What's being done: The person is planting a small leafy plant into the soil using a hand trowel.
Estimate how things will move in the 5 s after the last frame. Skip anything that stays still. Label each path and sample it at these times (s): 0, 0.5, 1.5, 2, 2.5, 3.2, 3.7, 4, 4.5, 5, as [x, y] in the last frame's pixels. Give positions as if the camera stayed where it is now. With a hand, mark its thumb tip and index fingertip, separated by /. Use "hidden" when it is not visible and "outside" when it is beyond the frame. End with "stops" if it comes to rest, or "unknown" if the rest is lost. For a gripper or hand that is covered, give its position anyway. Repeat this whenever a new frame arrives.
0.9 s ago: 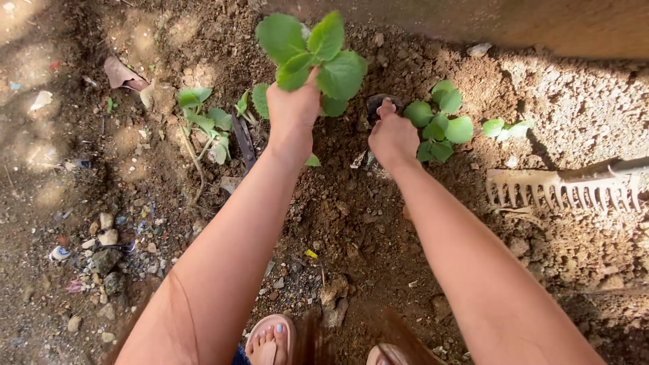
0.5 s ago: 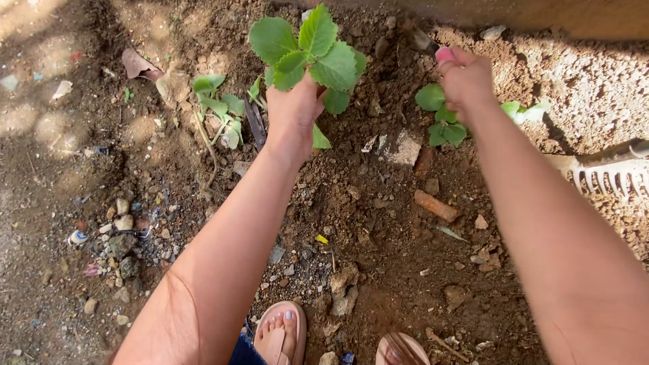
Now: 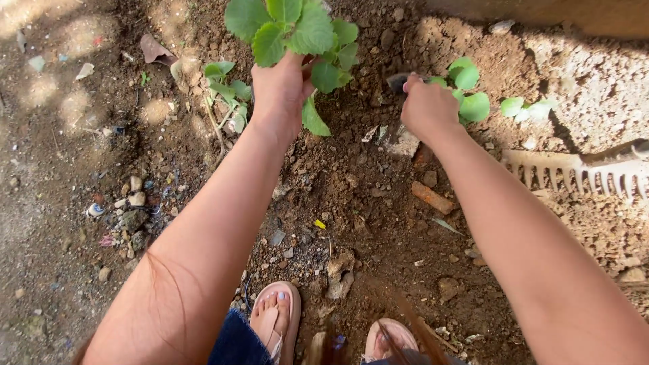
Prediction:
small leafy green plant: [289, 30] [288, 52] [356, 5] [366, 31] [368, 35] [366, 37] [361, 43] [368, 41] [354, 28] [391, 50]
pink-handled hand trowel: [403, 82] [406, 63] [445, 61] [411, 72] [437, 64] [416, 71] [441, 54] [429, 69] [417, 66] [445, 56]
left hand: [300, 43]/[304, 39] [297, 53]/[301, 54] [367, 15]/[362, 17] [361, 43]/[356, 43] [364, 44]/[359, 43] [361, 47]/[354, 45] [356, 52]/[350, 49] [364, 50]/[357, 49] [355, 47]/[348, 42] [382, 56]/[379, 53]
right hand: [418, 101]/[411, 86] [414, 70]/[422, 59] [453, 87]/[457, 61] [417, 96]/[420, 75] [435, 68]/[445, 62] [415, 89]/[419, 70] [444, 63]/[456, 59] [440, 80]/[434, 75] [425, 80]/[425, 67] [453, 60]/[457, 65]

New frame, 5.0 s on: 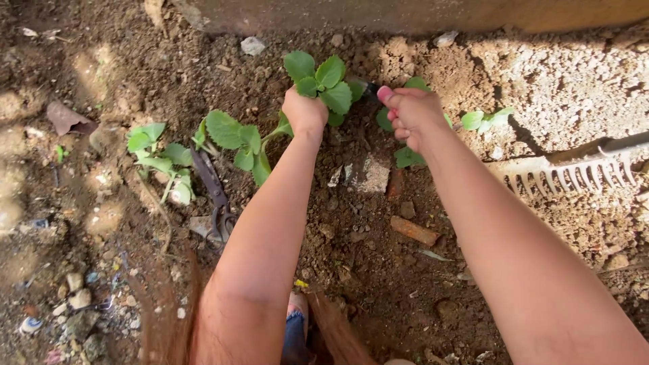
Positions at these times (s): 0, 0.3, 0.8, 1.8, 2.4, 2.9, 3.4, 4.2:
small leafy green plant: [321, 85] [325, 91] [327, 92] [319, 88] [316, 89] [312, 92] [310, 91] [296, 141]
pink-handled hand trowel: [374, 89] [382, 88] [390, 71] [335, 47] [345, 84] [380, 118] [344, 113] [383, 98]
left hand: [313, 94]/[310, 90] [317, 99]/[314, 92] [317, 110]/[312, 104] [318, 102]/[303, 86] [310, 105]/[311, 91] [305, 104]/[274, 82] [297, 105]/[270, 80] [247, 168]/[236, 153]
right hand: [382, 94]/[389, 95] [388, 92]/[393, 94] [394, 92]/[401, 74] [349, 64]/[348, 39] [357, 99]/[355, 71] [398, 130]/[397, 121] [347, 117]/[360, 113] [388, 114]/[388, 107]

